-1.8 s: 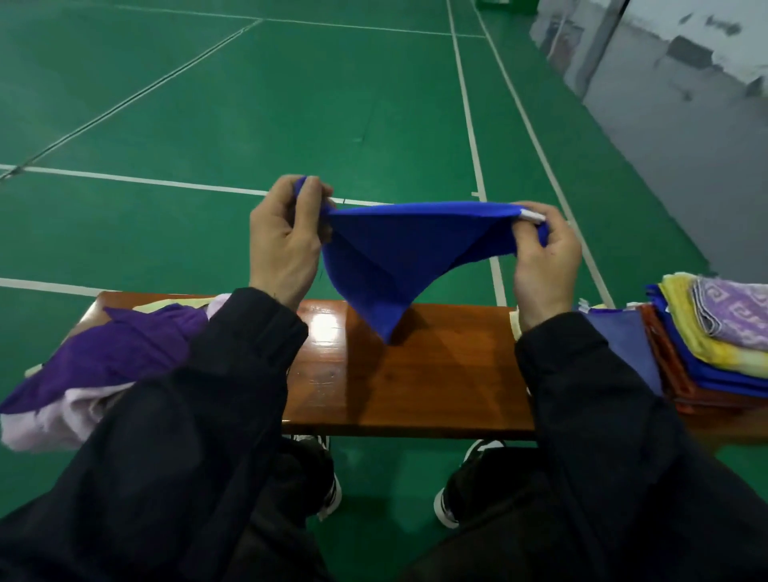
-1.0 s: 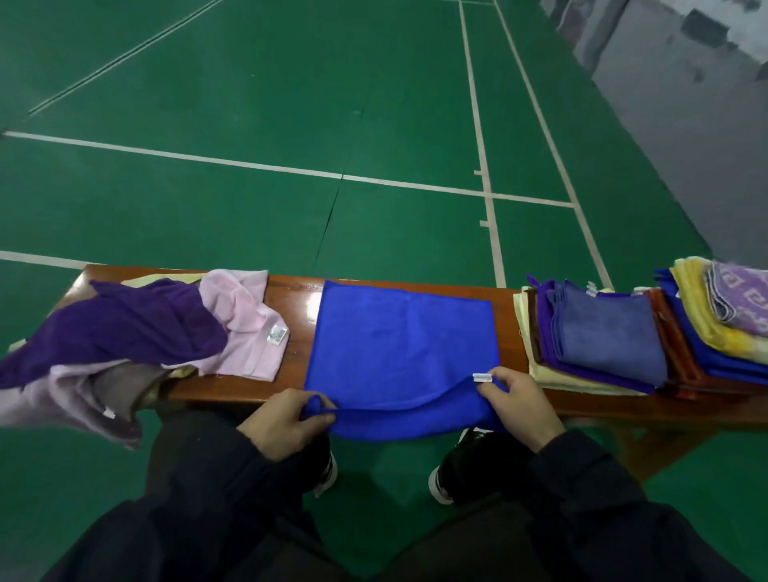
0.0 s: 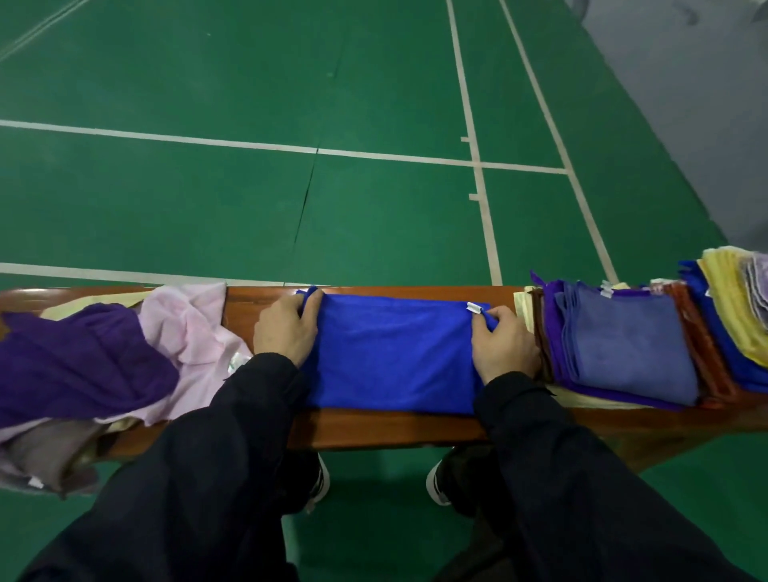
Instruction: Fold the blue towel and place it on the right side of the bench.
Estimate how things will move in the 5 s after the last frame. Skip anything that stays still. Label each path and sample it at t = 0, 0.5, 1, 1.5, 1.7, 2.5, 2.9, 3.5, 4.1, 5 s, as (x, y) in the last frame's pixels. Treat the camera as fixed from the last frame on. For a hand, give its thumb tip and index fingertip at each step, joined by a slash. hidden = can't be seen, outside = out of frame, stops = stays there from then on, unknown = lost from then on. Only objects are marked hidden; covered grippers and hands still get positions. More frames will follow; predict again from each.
bright blue towel: (396, 354) (395, 346) (395, 352) (383, 384) (409, 394) (413, 426) (439, 412) (432, 381) (430, 377) (587, 336)
left hand: (315, 288)/(307, 319) (309, 282)/(303, 308) (333, 342)/(329, 330) (296, 467)/(317, 422) (350, 446)/(362, 419) (343, 439)/(353, 425) (401, 358)/(389, 386) (397, 322)/(376, 338) (419, 413)/(405, 353) (493, 320)/(526, 300)
right hand: (482, 310)/(486, 320) (488, 305)/(493, 323) (462, 326)/(488, 292) (367, 451)/(341, 395) (362, 459)/(355, 380) (419, 375)/(408, 391) (461, 371)/(455, 378) (468, 346)/(484, 369) (438, 393)/(448, 355) (591, 311)/(641, 261)

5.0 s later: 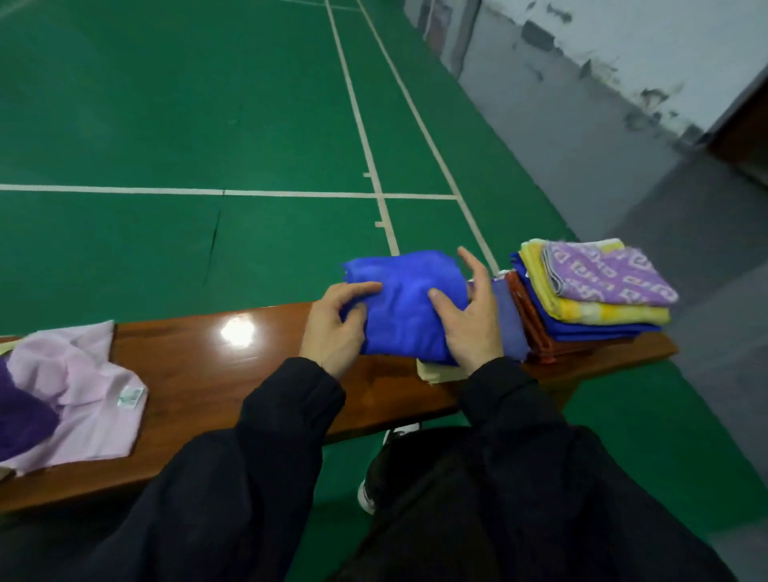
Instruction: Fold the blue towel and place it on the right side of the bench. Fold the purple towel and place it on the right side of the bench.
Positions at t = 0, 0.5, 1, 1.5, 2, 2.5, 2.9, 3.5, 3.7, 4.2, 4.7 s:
bright blue towel: (403, 302) (454, 311) (476, 315) stops
dark purple towel: (22, 414) (22, 414) (22, 414) outside outside (234, 348) (282, 355) (280, 350) (262, 341) (265, 318) (271, 349)
left hand: (359, 311)/(380, 289) (433, 317)/(423, 297) (123, 374)/(125, 363) (1, 451)/(2, 399) outside (151, 315)/(139, 315) (234, 309)/(247, 269) (191, 291)/(185, 276) (157, 269)/(166, 254) (58, 241)/(62, 190) (135, 431)/(148, 417)
right hand: (430, 292)/(455, 250) (458, 314)/(460, 305) (184, 335)/(185, 345) (118, 399)/(112, 404) (60, 434)/(70, 343) (201, 302)/(182, 289) (247, 291)/(237, 256) (274, 278)/(256, 276) (254, 310)/(264, 328) (352, 254)/(349, 256) (386, 378)/(376, 371)

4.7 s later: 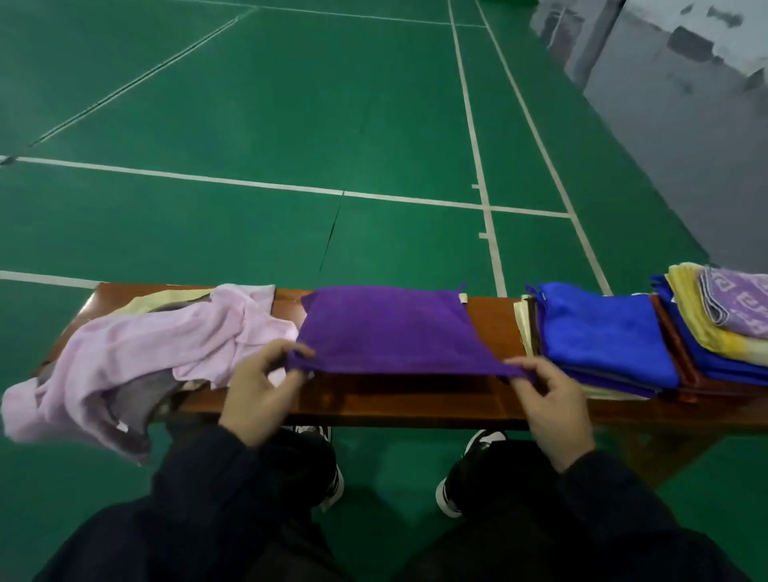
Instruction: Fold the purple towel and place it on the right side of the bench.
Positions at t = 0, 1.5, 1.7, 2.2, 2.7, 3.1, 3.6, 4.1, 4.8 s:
dark purple towel: (390, 332) (392, 330) (393, 327) (406, 344) (439, 348) (452, 363) (457, 341) (452, 340) (635, 294)
left hand: (307, 369)/(318, 359) (321, 306)/(305, 299) (362, 354)/(346, 353) (328, 430)/(359, 383) (423, 398)/(410, 394) (409, 403)/(420, 404) (423, 315)/(416, 327) (422, 330)/(398, 325) (571, 284)/(577, 274)
right hand: (509, 374)/(502, 364) (468, 308)/(486, 299) (438, 322)/(443, 296) (413, 378)/(404, 360) (421, 408)/(417, 374) (462, 392)/(455, 383) (478, 327)/(487, 350) (468, 334)/(481, 340) (655, 272)/(672, 263)

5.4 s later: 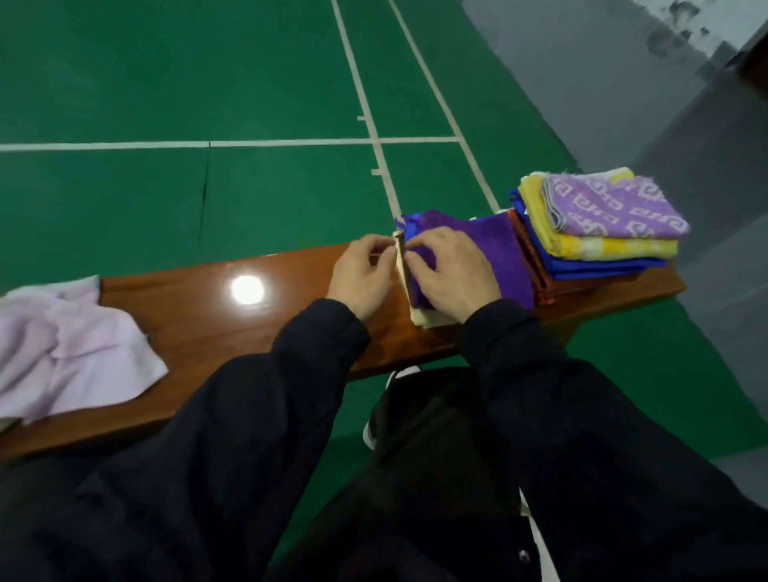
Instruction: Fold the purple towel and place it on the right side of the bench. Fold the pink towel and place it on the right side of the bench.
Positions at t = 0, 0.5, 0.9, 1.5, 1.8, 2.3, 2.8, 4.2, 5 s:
dark purple towel: (482, 254) (410, 279) stops
pink towel: (70, 350) (70, 350) (0, 370) (189, 315) (191, 257) (257, 259) (252, 286) (290, 322) (230, 170)
left hand: (391, 251)/(394, 249) (122, 387)/(110, 368) (124, 379)/(127, 378) (133, 372)/(106, 359) (60, 240)/(83, 234) (45, 177)/(100, 163) (122, 256)/(175, 221) (96, 277)/(144, 290) outside
right hand: (411, 253)/(411, 249) (207, 325)/(206, 329) (163, 399)/(151, 370) (187, 258)/(163, 264) (140, 279)/(151, 279) (197, 206)/(179, 205) (294, 221)/(284, 237) (296, 201)/(290, 221) (314, 10)/(308, 32)

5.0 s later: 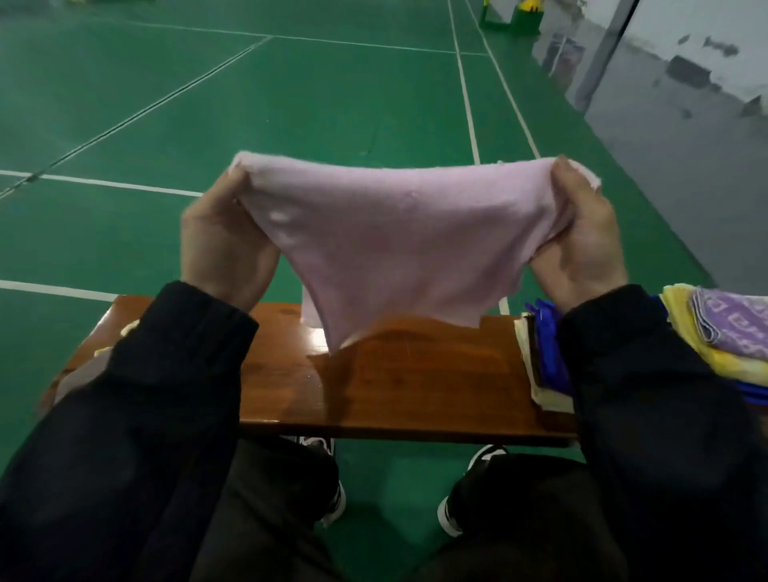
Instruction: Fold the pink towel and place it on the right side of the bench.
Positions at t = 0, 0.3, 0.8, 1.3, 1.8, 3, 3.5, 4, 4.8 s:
pink towel: (408, 240) (385, 365) (385, 366) (398, 299) (392, 347) (394, 364) (401, 365) (393, 346) (391, 368)
left hand: (260, 179)/(273, 180) (300, 384)/(313, 389) (273, 378)/(291, 379) (221, 232)/(226, 240) (309, 296)/(280, 256) (325, 442)/(342, 426) (332, 389)/(336, 382) (282, 341)/(306, 319) (294, 421)/(310, 408)
right hand: (550, 161)/(537, 171) (492, 374)/(473, 369) (513, 386)/(498, 373) (589, 245)/(581, 237) (467, 290)/(505, 258) (471, 419)/(459, 407) (478, 389)/(473, 380) (494, 335)/(489, 335) (490, 431)/(478, 421)

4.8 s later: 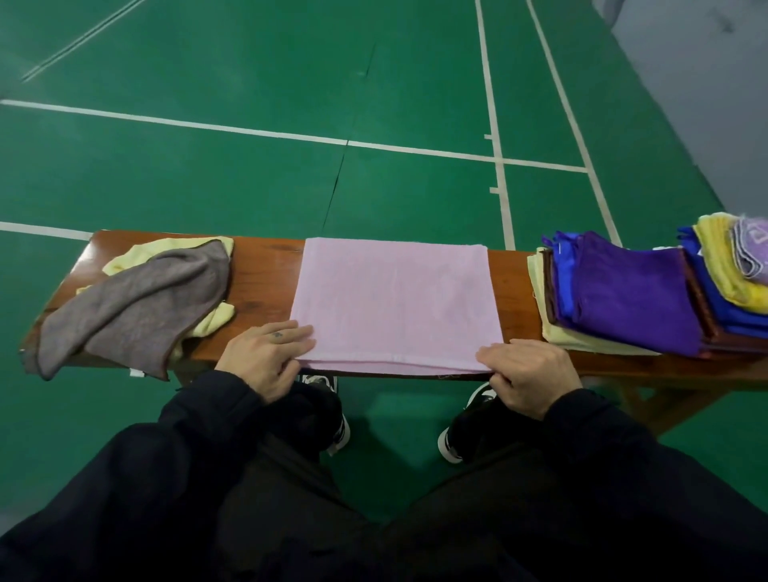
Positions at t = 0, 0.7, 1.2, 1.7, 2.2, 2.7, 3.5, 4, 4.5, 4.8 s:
pink towel: (396, 306) (397, 310) (400, 312) (401, 321) (399, 298) (395, 294) (400, 294) (401, 305) (433, 301) (442, 305)
left hand: (295, 360)/(311, 348) (288, 393)/(307, 356) (291, 383)/(303, 381) (318, 351)/(311, 362) (314, 252)/(317, 256) (316, 242)/(313, 252) (382, 303)/(367, 267) (365, 387)/(390, 324) (398, 357)/(395, 341) (396, 367)/(402, 353)
right hand: (499, 370)/(486, 360) (488, 388)/(483, 363) (505, 385)/(500, 388) (494, 351)/(508, 360) (493, 244)/(493, 249) (484, 246)/(486, 256) (428, 284)/(438, 256) (418, 300)/(407, 281) (385, 359)/(387, 334) (437, 339)/(434, 337)

